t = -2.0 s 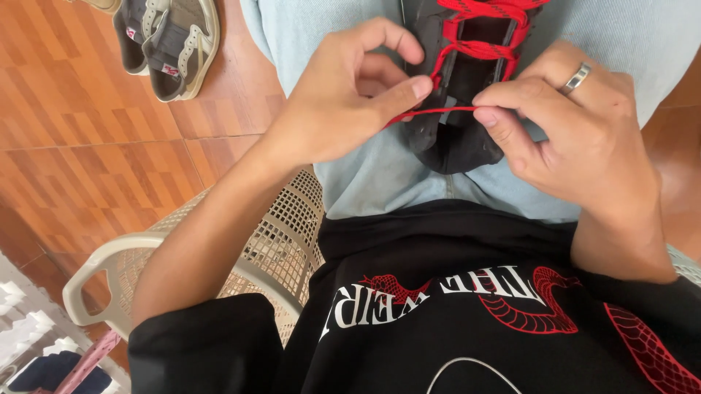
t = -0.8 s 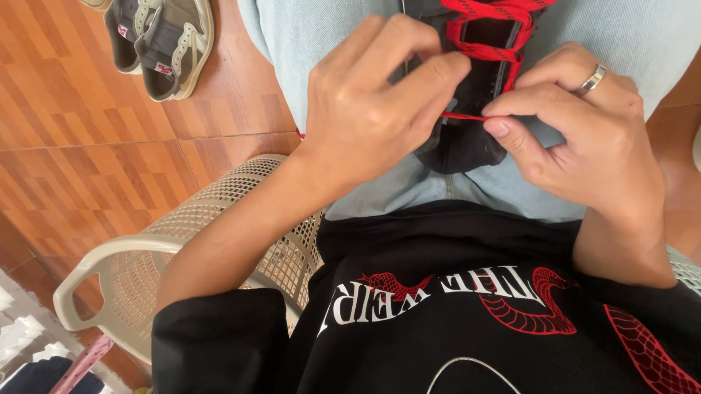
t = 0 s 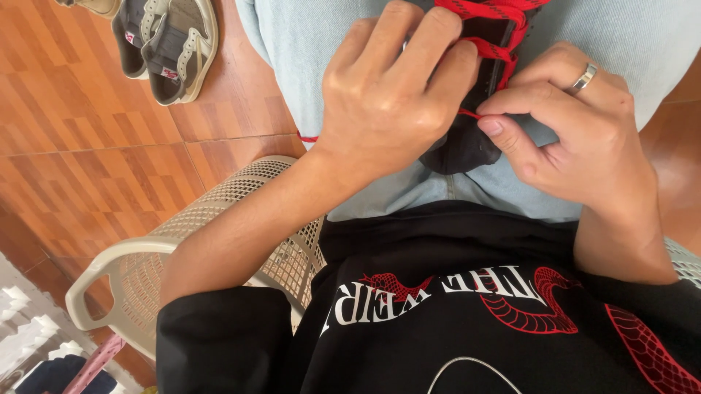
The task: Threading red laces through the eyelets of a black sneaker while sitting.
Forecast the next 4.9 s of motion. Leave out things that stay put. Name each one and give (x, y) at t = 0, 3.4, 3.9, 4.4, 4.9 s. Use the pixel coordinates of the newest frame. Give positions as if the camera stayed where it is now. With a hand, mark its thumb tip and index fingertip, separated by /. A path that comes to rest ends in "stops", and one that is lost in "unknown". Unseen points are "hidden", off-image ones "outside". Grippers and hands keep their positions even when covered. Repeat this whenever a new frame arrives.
red shoelace: (493, 48) hidden (482, 32) (467, 28) (469, 33)
black sneaker: (482, 85) (477, 73) (469, 65) (455, 74) (454, 72)
left hand: (425, 30)/(445, 71) (455, 116)/(427, 97) (427, 103)/(421, 98) (422, 103)/(414, 98) (421, 104)/(416, 100)

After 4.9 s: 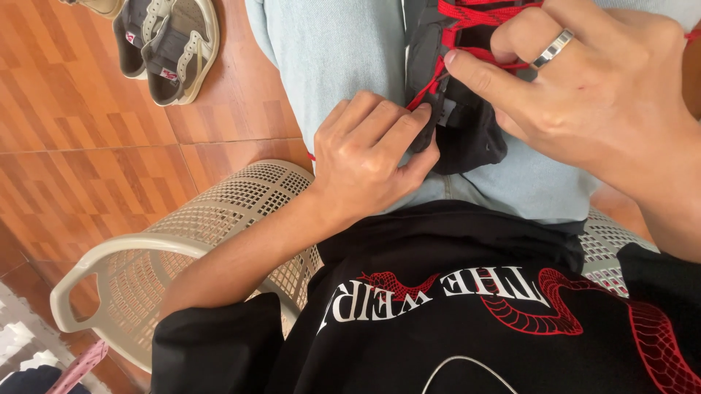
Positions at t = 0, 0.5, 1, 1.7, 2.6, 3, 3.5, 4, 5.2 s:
red shoelace: (473, 53) (468, 53) (470, 48) (456, 53) (458, 57) (454, 65) (458, 60) (472, 49) (487, 67)
black sneaker: (458, 88) (460, 91) (460, 95) (463, 101) (466, 96) (454, 88) (456, 88) (462, 84) (476, 87)
left hand: (428, 116)/(424, 112) (431, 119)/(426, 112) (452, 139)/(430, 111) (446, 94)/(435, 105) (432, 104)/(426, 105) (388, 146)/(383, 144) (432, 115)/(422, 100) (429, 101)/(426, 104) (234, 296)/(239, 294)
right hand: (506, 29)/(462, 57) (502, 40)/(451, 60) (494, 31)/(469, 70) (470, 55)/(467, 70) (475, 66)/(481, 66) (510, 33)/(518, 74) (489, 54)/(521, 72) (470, 72)/(533, 75) (542, 150)/(563, 138)

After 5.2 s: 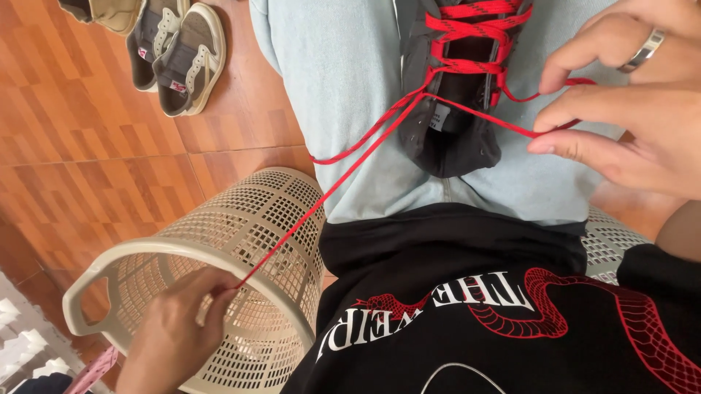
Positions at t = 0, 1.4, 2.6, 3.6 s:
red shoelace: (469, 66) (472, 54) (479, 47) (488, 36)
black sneaker: (458, 85) (450, 92) (469, 71) (469, 71)
left hand: (232, 294)/(237, 292) (83, 316)/(88, 317) (439, 78)/(423, 74) (418, 140)/(400, 152)
right hand: (523, 144)/(543, 131) (467, 85)/(485, 69) (634, 38)/(643, 17) (535, 65)/(532, 52)

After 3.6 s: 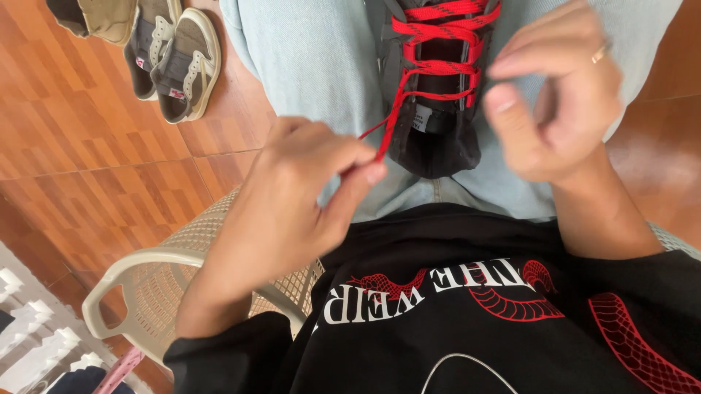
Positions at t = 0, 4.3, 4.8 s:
red shoelace: (440, 68) (447, 68) (453, 89)
left hand: (380, 170)/(364, 181) (242, 275)/(254, 265) (271, 255)/(260, 245)
right hand: (495, 88)/(494, 73) (672, 48)/(640, 48) unknown

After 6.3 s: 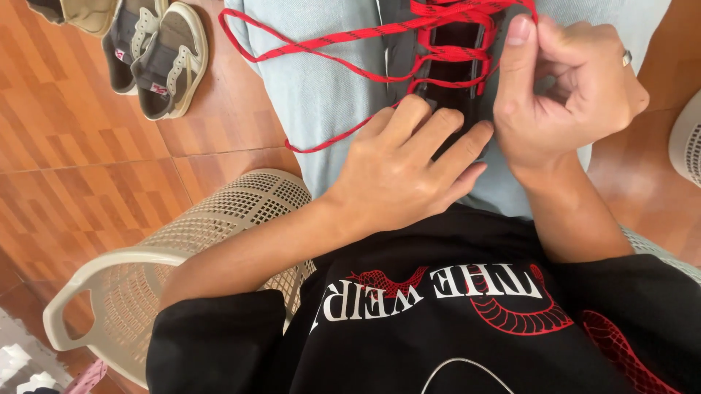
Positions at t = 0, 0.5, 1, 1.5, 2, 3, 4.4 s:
red shoelace: (453, 53) (450, 54) (450, 55) (448, 56) (463, 58) (475, 61) (469, 57)
black sneaker: (447, 74) (445, 76) (440, 77) (440, 76) (446, 80) (456, 82) (456, 88)
left hand: (484, 154)/(482, 123) (477, 148)/(476, 129) (469, 145)/(470, 132) (473, 145)/(473, 132) (473, 136)/(488, 131) (482, 133)/(526, 124) (508, 152)/(521, 150)
right hand: (531, 16)/(538, 38) (520, 30)/(529, 54) (513, 27)/(523, 42) (483, 42)/(504, 49) (501, 55)/(525, 40) (520, 51)/(570, 26) (503, 58)/(511, 51)

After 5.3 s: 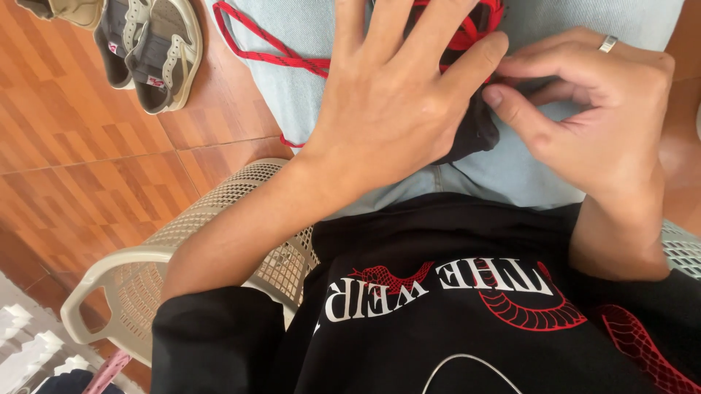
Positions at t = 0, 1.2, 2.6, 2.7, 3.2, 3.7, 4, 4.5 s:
red shoelace: (471, 33) (498, 68) (482, 30) (482, 31) (473, 37) (464, 39) (462, 40) (474, 34)
black sneaker: (473, 109) (472, 128) (479, 75) (479, 75) (468, 100) (468, 81) (469, 77) (468, 74)
left hand: (451, 49)/(487, 41) (445, 48)/(460, 67) (446, 39)/(446, 83) (444, 39)/(445, 84) (443, 46)/(444, 78) (422, 43)/(442, 66) (437, 25)/(443, 53) (436, 22)/(450, 46)
right hand: (488, 80)/(498, 70) (497, 69)/(500, 67) (491, 77)/(493, 86) (494, 76)/(491, 87) (480, 80)/(486, 91) (504, 112)/(511, 112) (516, 146)/(527, 143) (511, 120)/(520, 108)

